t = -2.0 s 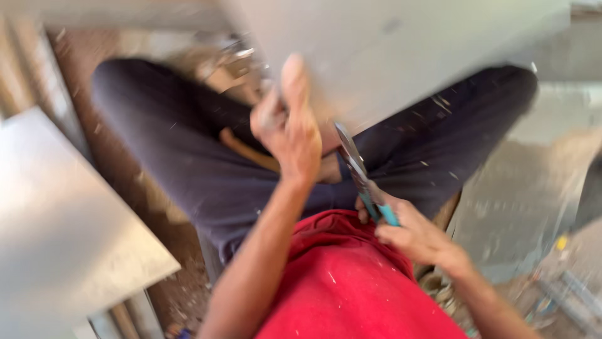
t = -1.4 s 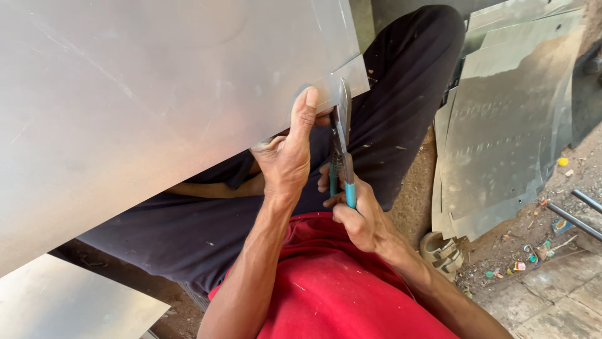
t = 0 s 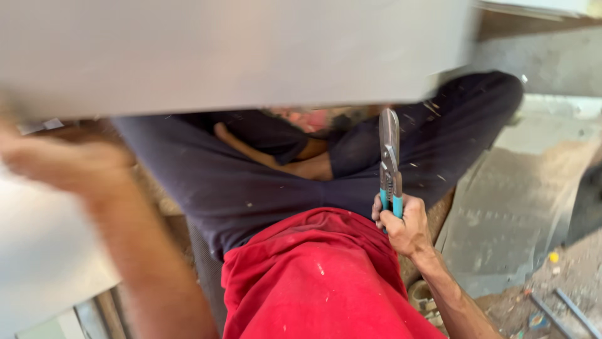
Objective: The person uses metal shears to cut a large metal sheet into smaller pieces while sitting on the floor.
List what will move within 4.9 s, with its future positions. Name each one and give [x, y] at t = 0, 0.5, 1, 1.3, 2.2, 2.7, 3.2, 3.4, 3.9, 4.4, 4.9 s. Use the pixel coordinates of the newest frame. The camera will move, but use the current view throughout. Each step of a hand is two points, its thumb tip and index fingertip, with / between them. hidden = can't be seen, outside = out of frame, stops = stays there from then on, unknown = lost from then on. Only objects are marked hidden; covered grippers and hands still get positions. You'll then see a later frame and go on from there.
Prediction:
metal shears with teal handles: [390, 168] [329, 150] [319, 139] [321, 141] [380, 153] [376, 153] [367, 163] [380, 162] [331, 154] [330, 146] [364, 167]
large smooth metal sheet: [235, 49] [343, 20] [331, 27] [338, 32] [259, 56] [263, 48] [238, 55] [228, 56] [339, 43] [335, 41] [287, 47]
left hand: [75, 106]/[67, 97] [254, 103]/[254, 89] [257, 99]/[257, 90] [239, 54]/[245, 68] [371, 106]/[367, 100] [366, 89]/[353, 82] [294, 112]/[290, 99] [148, 118]/[164, 109] [275, 112]/[275, 102] [274, 112]/[273, 105] [280, 76]/[293, 110]
right hand: [385, 212]/[376, 210] [339, 213]/[317, 182] [332, 196]/[318, 182] [328, 190]/[326, 190] [370, 209]/[358, 174] [379, 194]/[378, 198] [378, 202]/[375, 195] [376, 208]/[369, 206] [344, 217]/[322, 187] [343, 195]/[341, 191] [381, 211]/[366, 196]

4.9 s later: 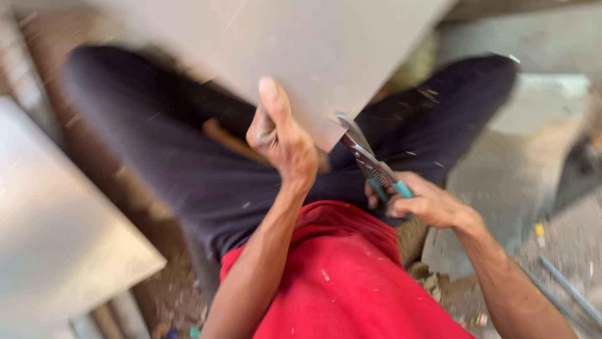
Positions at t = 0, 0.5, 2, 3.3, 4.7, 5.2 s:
metal shears with teal handles: [368, 162] [394, 142] [400, 155] [486, 63] [355, 140] [379, 134]
large smooth metal sheet: [287, 47] [382, 25] [287, 1] outside outside hidden
left hand: [282, 78]/[297, 111] [393, 84]/[391, 81] [391, 102]/[391, 101] [394, 0]/[395, 38] outside/[12, 100] outside
right hand: [389, 206]/[372, 191] [378, 197]/[365, 162] [394, 197]/[383, 190] [472, 87]/[463, 100] [357, 175]/[353, 180] [380, 181]/[371, 175]

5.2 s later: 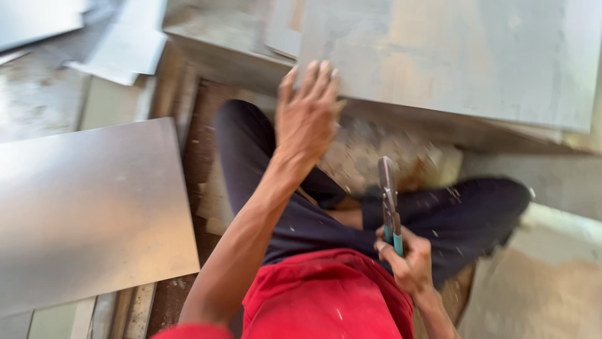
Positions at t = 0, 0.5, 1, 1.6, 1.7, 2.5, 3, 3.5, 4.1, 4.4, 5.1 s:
metal shears with teal handles: [390, 207] [378, 207] [366, 191] [367, 191] [367, 191] [401, 205] [399, 195] [405, 211] [377, 204] [342, 177] [341, 173]
large stained metal sheet: [447, 57] [446, 112] [448, 143] [441, 150] [439, 149] [290, 128] [285, 137] [282, 127] [391, 121] [407, 124] [412, 130]
left hand: [337, 98]/[331, 76] [339, 125]/[342, 127] [340, 142]/[343, 139] [339, 142]/[340, 141] [338, 134]/[336, 139] [395, 150]/[393, 147] [392, 150]/[393, 148] [400, 147]/[388, 141] [297, 133]/[301, 131] [308, 133]/[311, 129] [306, 110]/[304, 124]
right hand: [382, 243]/[377, 238] [376, 248]/[369, 242] [362, 235]/[353, 209] [364, 228]/[361, 224] [365, 229]/[361, 227] [386, 246]/[378, 218] [386, 232]/[380, 224] [400, 245]/[397, 243] [374, 247]/[366, 240] [340, 223]/[330, 203] [339, 211]/[338, 213]

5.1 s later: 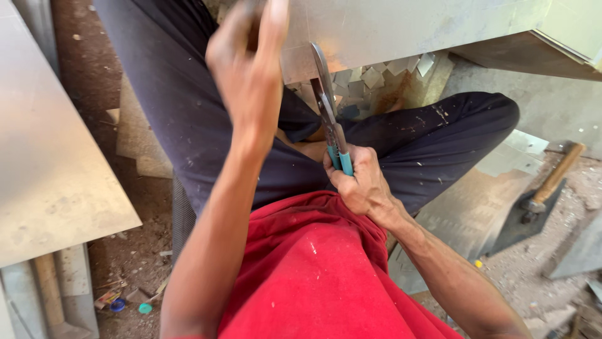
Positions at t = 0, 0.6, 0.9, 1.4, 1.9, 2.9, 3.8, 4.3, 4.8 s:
metal shears with teal handles: [330, 115] [415, 169] [408, 145] [405, 144] [422, 163] [341, 120] [368, 149] [397, 127] [392, 122]
large stained metal sheet: [400, 30] [333, 30] [353, 35] [353, 43] [310, 23] [416, 22] [312, 13] [313, 25] [311, 25]
left hand: [283, 18]/[278, 43] [421, 96]/[414, 98] [432, 96]/[426, 92] [431, 99]/[425, 94] [455, 103]/[430, 84] [309, 65]/[310, 57] [316, 38]/[326, 73] [406, 75]/[402, 73] [397, 71]/[389, 67]
right hand: [334, 170]/[331, 170] [392, 214]/[377, 181] [390, 200]/[378, 162] [387, 190]/[380, 183] [397, 201]/[391, 198] [347, 187]/[326, 152] [383, 197]/[365, 173] [384, 186]/[370, 149] [384, 170]/[383, 164]

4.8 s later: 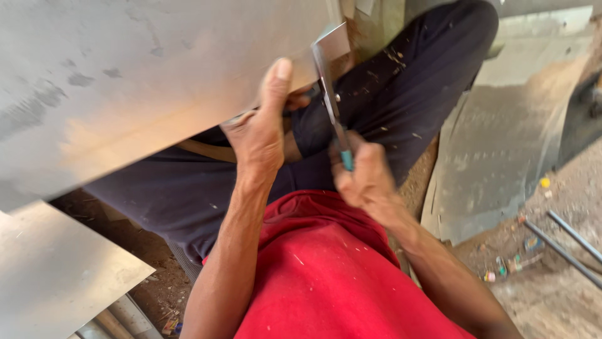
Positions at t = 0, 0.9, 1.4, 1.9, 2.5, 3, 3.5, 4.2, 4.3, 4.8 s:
metal shears with teal handles: [332, 108] [302, 142] [252, 135] [256, 130] [355, 142] [338, 118] [351, 134] [351, 118] [346, 124] [325, 135]
large stained metal sheet: [155, 75] [191, 50] [77, 98] [151, 69] [175, 62] [176, 54] [99, 68] outside outside hidden
left hand: [278, 72]/[279, 66] [155, 120]/[156, 112] [163, 116]/[167, 103] [125, 62]/[150, 102] [311, 68]/[306, 64] [312, 67]/[309, 62] [317, 65]/[281, 52] [200, 95]/[175, 79] [58, 131]/[15, 138] outside
right hand: [339, 164]/[341, 156] [329, 197]/[313, 183] [280, 201]/[260, 169] [283, 183]/[281, 180] [352, 197]/[330, 162] [336, 181]/[324, 167] [362, 183]/[359, 177] [357, 172]/[345, 165] [352, 175]/[341, 168] [343, 184]/[331, 177]

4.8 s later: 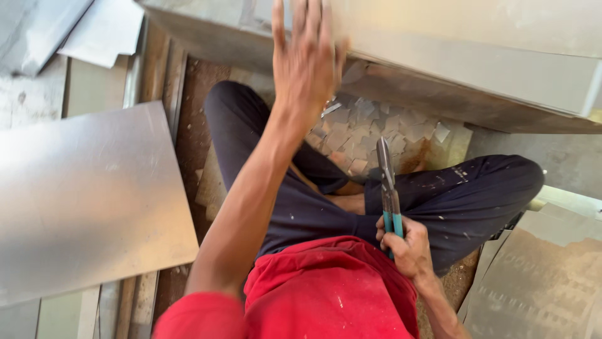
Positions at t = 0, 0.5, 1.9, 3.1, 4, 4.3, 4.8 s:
metal shears with teal handles: [388, 193] [386, 192] [372, 186] [398, 187] [406, 207] [418, 211] [392, 186]
large metal sheet with a row of square marks: [461, 26] [422, 69] [390, 101] [318, 101] [300, 91] [318, 86] [320, 96]
left hand: [354, 41]/[328, 9] [334, 117]/[336, 114] [326, 93]/[330, 117] [398, 141]/[398, 138] [409, 144]/[402, 144] [387, 141]/[379, 138] [398, 140]/[393, 132]
right hand: [388, 236]/[380, 228] [386, 238]/[377, 226] [379, 231]/[367, 216] [380, 226]/[375, 207] [391, 242]/[387, 241] [393, 246]/[387, 238] [370, 230]/[365, 197]

